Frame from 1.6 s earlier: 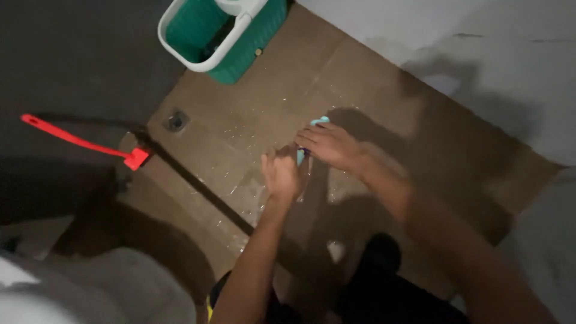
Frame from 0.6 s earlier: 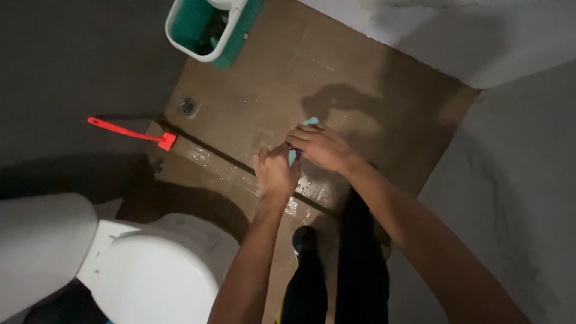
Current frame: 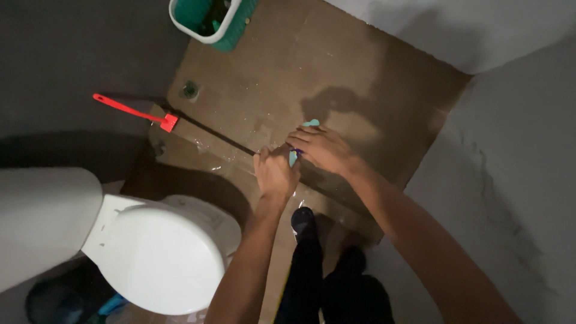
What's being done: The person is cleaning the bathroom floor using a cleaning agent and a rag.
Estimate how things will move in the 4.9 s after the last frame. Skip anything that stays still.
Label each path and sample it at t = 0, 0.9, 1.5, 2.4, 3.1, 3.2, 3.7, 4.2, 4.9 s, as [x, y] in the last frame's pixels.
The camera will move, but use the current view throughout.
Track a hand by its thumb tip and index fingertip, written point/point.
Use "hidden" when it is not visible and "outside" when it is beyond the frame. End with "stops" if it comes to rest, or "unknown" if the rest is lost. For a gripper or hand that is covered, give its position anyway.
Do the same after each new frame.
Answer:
turquoise cleaner bottle with purple label: [299, 146] [324, 187] [324, 170] [344, 137] [367, 125] [368, 125] [375, 122] [380, 134] [377, 132]
left hand: [297, 163]/[289, 152] [323, 205]/[313, 195] [321, 188]/[306, 187] [339, 148]/[335, 141] [359, 132]/[357, 119] [356, 133]/[357, 120] [357, 128]/[364, 115] [367, 139]/[372, 123] [372, 138]/[368, 122]
right hand: [302, 156]/[288, 140] [331, 205]/[319, 183] [329, 186]/[314, 168] [341, 149]/[337, 133] [364, 135]/[363, 119] [363, 135]/[364, 121] [372, 126]/[369, 116] [376, 140]/[377, 128] [372, 138]/[375, 126]

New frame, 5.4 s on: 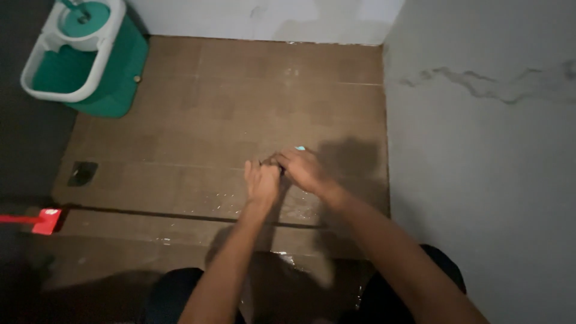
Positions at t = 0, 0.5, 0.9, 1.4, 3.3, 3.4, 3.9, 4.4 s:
turquoise cleaner bottle with purple label: [284, 164] [254, 179] [224, 202] [182, 190] [247, 192] [247, 192] [249, 191] [250, 188]
left hand: [282, 178]/[275, 167] [245, 190]/[248, 190] [222, 212]/[221, 211] [189, 206]/[181, 222] [265, 225]/[243, 196] [264, 225]/[242, 197] [267, 220]/[244, 195] [264, 224]/[242, 195]
right hand: [285, 173]/[274, 156] [259, 186]/[242, 175] [233, 206]/[213, 199] [201, 197]/[189, 172] [254, 196]/[247, 184] [254, 196]/[246, 184] [257, 195]/[248, 185] [255, 193]/[248, 179]

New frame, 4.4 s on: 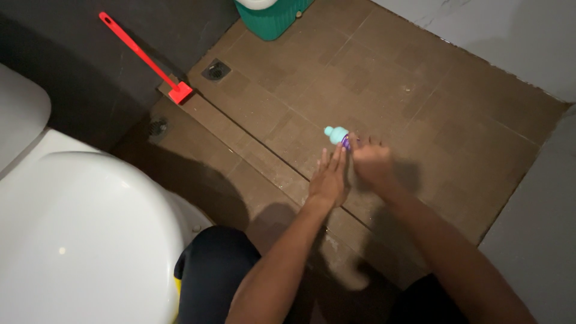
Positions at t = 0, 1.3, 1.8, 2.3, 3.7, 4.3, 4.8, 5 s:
turquoise cleaner bottle with purple label: [350, 143] [349, 157] [351, 158] [357, 162] [355, 176] [354, 177] [366, 169] [371, 168]
left hand: [343, 181]/[340, 145] [340, 188]/[346, 159] [335, 191]/[343, 158] [342, 185]/[347, 160] [342, 217]/[346, 178] [339, 216]/[344, 179] [354, 195]/[356, 167] [365, 199]/[361, 166]
right hand: [352, 150]/[353, 134] [357, 170]/[352, 153] [356, 171]/[356, 157] [364, 173]/[359, 156] [359, 185]/[358, 171] [356, 186]/[355, 170] [367, 179]/[369, 164] [371, 177]/[373, 164]

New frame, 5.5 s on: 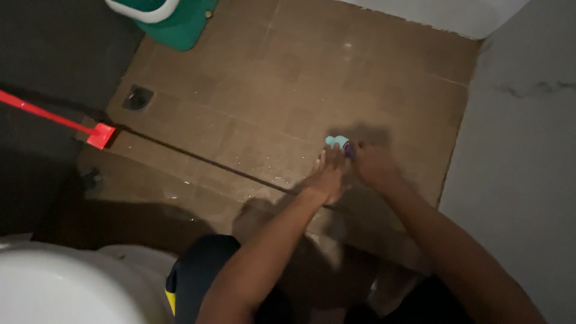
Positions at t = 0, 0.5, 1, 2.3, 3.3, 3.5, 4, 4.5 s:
turquoise cleaner bottle with purple label: [351, 150] [389, 146] [414, 148] [471, 170] [493, 170] [496, 167] [497, 129] [436, 103]
left hand: [348, 184]/[341, 149] [378, 183]/[378, 144] [388, 176]/[400, 146] [438, 206]/[458, 165] [469, 199]/[484, 162] [467, 193]/[484, 154] [495, 142]/[490, 115] [434, 121]/[432, 100]
right hand: [353, 155]/[354, 149] [389, 156]/[393, 141] [419, 157]/[421, 147] [469, 174]/[481, 170] [490, 173]/[500, 165] [497, 169]/[508, 157] [487, 138]/[530, 116] [445, 136]/[487, 92]

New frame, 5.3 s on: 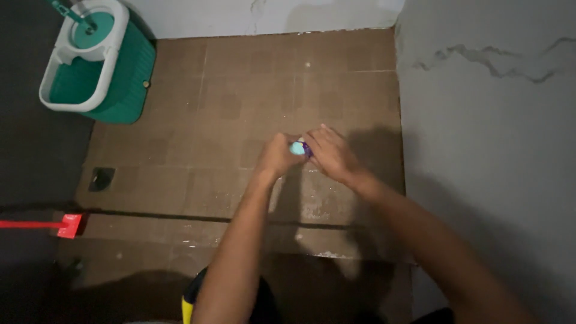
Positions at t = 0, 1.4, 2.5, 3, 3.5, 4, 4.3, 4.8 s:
turquoise cleaner bottle with purple label: [304, 148] [261, 159] [285, 164] [289, 169] [286, 169] [278, 167] stops
left hand: [301, 159]/[299, 144] [250, 172]/[247, 160] [272, 177]/[272, 165] [274, 180]/[275, 169] [271, 180]/[273, 168] [265, 174]/[265, 164] stops
right hand: [309, 160]/[303, 135] [264, 169]/[252, 153] [281, 182]/[272, 159] [282, 183]/[274, 159] [278, 182]/[271, 158] [274, 179]/[269, 155] [276, 176]/[270, 154] [279, 175]/[273, 158]

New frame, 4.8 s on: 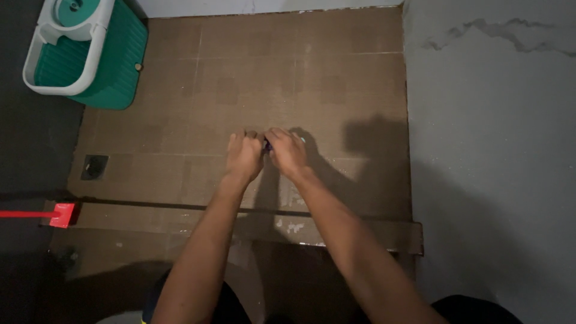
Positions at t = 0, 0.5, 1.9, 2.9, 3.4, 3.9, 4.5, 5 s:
turquoise cleaner bottle with purple label: [275, 142] [286, 132] [262, 272] outside outside outside outside outside
left hand: [258, 154]/[259, 138] [271, 141]/[272, 127] [251, 298]/[245, 282] outside outside outside outside outside
right hand: [274, 150]/[267, 132] [284, 141]/[276, 122] [256, 286]/[247, 274] outside outside outside outside outside

